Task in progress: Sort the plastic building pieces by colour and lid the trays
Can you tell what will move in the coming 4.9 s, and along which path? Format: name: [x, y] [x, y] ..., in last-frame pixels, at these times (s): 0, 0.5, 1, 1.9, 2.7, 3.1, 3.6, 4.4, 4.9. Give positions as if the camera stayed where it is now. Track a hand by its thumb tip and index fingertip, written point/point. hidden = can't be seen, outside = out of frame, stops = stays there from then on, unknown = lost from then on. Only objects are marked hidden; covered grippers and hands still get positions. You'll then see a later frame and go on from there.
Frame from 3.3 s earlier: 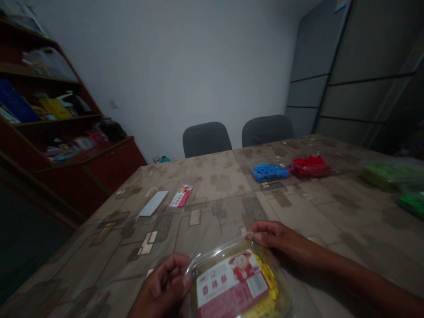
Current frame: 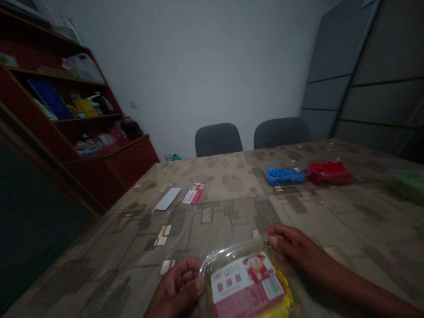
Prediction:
left hand: [207, 277]/[206, 276] [207, 277]/[206, 272] [209, 273]/[205, 275] [208, 265]/[200, 276] [211, 265]/[204, 278] [229, 251]/[229, 262] [234, 245]/[226, 261] [235, 250]/[231, 263] [203, 243]/[212, 264]
right hand: [266, 237]/[272, 249] [264, 237]/[266, 249] [260, 234]/[267, 251] [257, 231]/[268, 248] [259, 234]/[269, 249] [257, 235]/[266, 249] [261, 231]/[270, 249] [263, 237]/[272, 255] [262, 237]/[269, 256]

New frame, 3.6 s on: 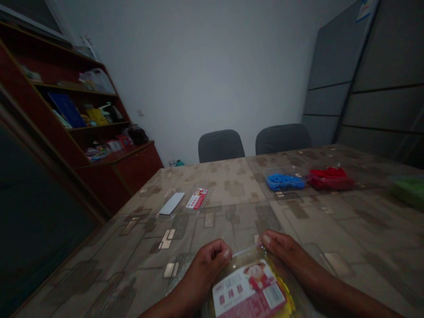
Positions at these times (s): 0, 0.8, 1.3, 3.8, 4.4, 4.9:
clear tray of yellow building pieces: [253, 296] [255, 294] [253, 293] [252, 283] [254, 279] [256, 275]
clear lid with three-character pink label: [248, 292] [250, 291] [248, 290] [250, 282] [251, 272] [253, 265]
left hand: [235, 248]/[227, 263] [236, 253]/[232, 266] [206, 246]/[214, 267] unknown
right hand: [260, 234]/[269, 253] [263, 241]/[272, 259] [262, 240]/[269, 259] [281, 246]/[284, 268] unknown

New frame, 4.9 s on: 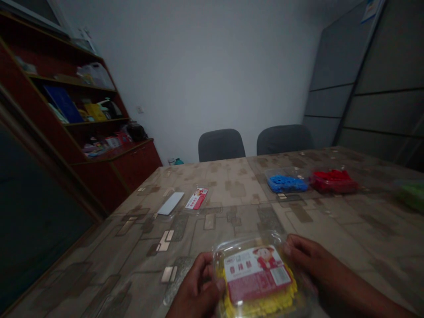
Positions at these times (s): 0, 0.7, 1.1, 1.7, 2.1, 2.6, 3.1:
left hand: [225, 278]/[225, 264] [237, 270]/[227, 259] [223, 265]/[221, 253] outside/[253, 283] outside/[251, 285] [223, 259]/[221, 256] [228, 262]/[224, 263]
right hand: [280, 244]/[290, 263] [282, 242]/[274, 235] [282, 238]/[271, 238] [282, 242]/[272, 226] [287, 239]/[273, 228] [284, 239]/[272, 228] [283, 234]/[273, 226]

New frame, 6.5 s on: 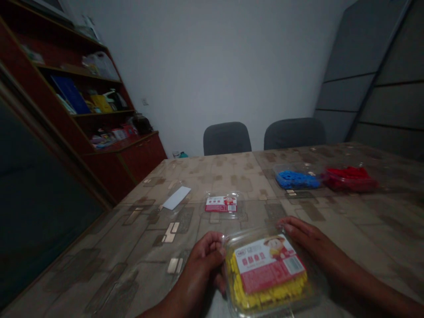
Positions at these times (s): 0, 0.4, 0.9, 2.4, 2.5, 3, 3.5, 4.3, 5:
clear tray of yellow building pieces: [268, 274] [268, 273] [269, 275] [278, 305] [278, 307] [277, 307] [280, 308] [281, 289] [281, 290]
clear lid with four-character pink label: [268, 262] [267, 261] [268, 264] [278, 301] [278, 303] [278, 302] [281, 304] [280, 282] [280, 283]
right hand: [281, 222]/[276, 228] [279, 222]/[277, 228] [277, 216]/[282, 233] [283, 238]/[298, 260] [282, 240]/[299, 262] [281, 242]/[296, 263] [281, 240]/[292, 264] [296, 227]/[302, 248] [295, 233]/[296, 251]

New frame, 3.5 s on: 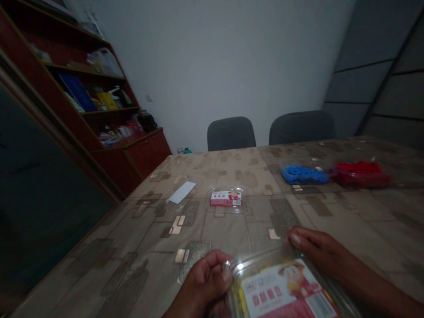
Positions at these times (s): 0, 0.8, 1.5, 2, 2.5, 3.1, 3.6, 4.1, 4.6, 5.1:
clear tray of yellow building pieces: [285, 298] [286, 280] [286, 281] [285, 281] [287, 284] [286, 284] [285, 286] [285, 289] [287, 292] [288, 283]
clear lid with four-character pink label: [286, 293] [284, 274] [284, 275] [284, 275] [285, 279] [285, 279] [284, 280] [284, 284] [284, 281] [284, 256]
left hand: [234, 270]/[234, 271] [242, 244]/[241, 247] [240, 245]/[241, 250] [241, 245]/[240, 249] [242, 249]/[242, 252] [237, 253]/[238, 250] [238, 258]/[237, 259] [235, 259]/[236, 256] [237, 257]/[239, 257] [238, 222]/[239, 218]
right hand: [286, 233]/[297, 256] [302, 221]/[308, 242] [300, 227]/[301, 244] [300, 225]/[305, 247] [298, 229]/[302, 246] [298, 226]/[300, 241] [295, 225]/[306, 245] [291, 227]/[302, 247] [288, 222]/[295, 241] [312, 213]/[316, 231]

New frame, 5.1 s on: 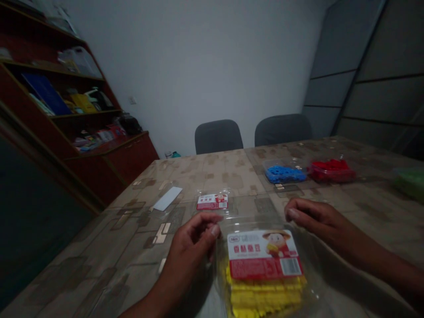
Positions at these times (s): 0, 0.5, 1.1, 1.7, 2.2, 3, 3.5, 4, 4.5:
clear tray of yellow building pieces: [266, 281] [266, 272] [268, 281] [267, 278] stops
clear lid with four-character pink label: [264, 254] [259, 248] [273, 281] [263, 267] stops
left hand: [221, 226]/[222, 221] [230, 247]/[227, 229] [248, 233]/[255, 219] [222, 253]/[225, 260] [225, 262]/[223, 259] [229, 261]/[226, 255] [231, 262]/[228, 258] [228, 267]/[225, 258] [229, 268]/[227, 258]
right hand: [287, 211]/[292, 227] [284, 226]/[280, 221] [284, 239]/[268, 227] [281, 235]/[271, 227] [275, 229]/[267, 233] [276, 223]/[275, 233] [279, 219]/[285, 236] [274, 222]/[279, 227] [276, 220]/[277, 229]

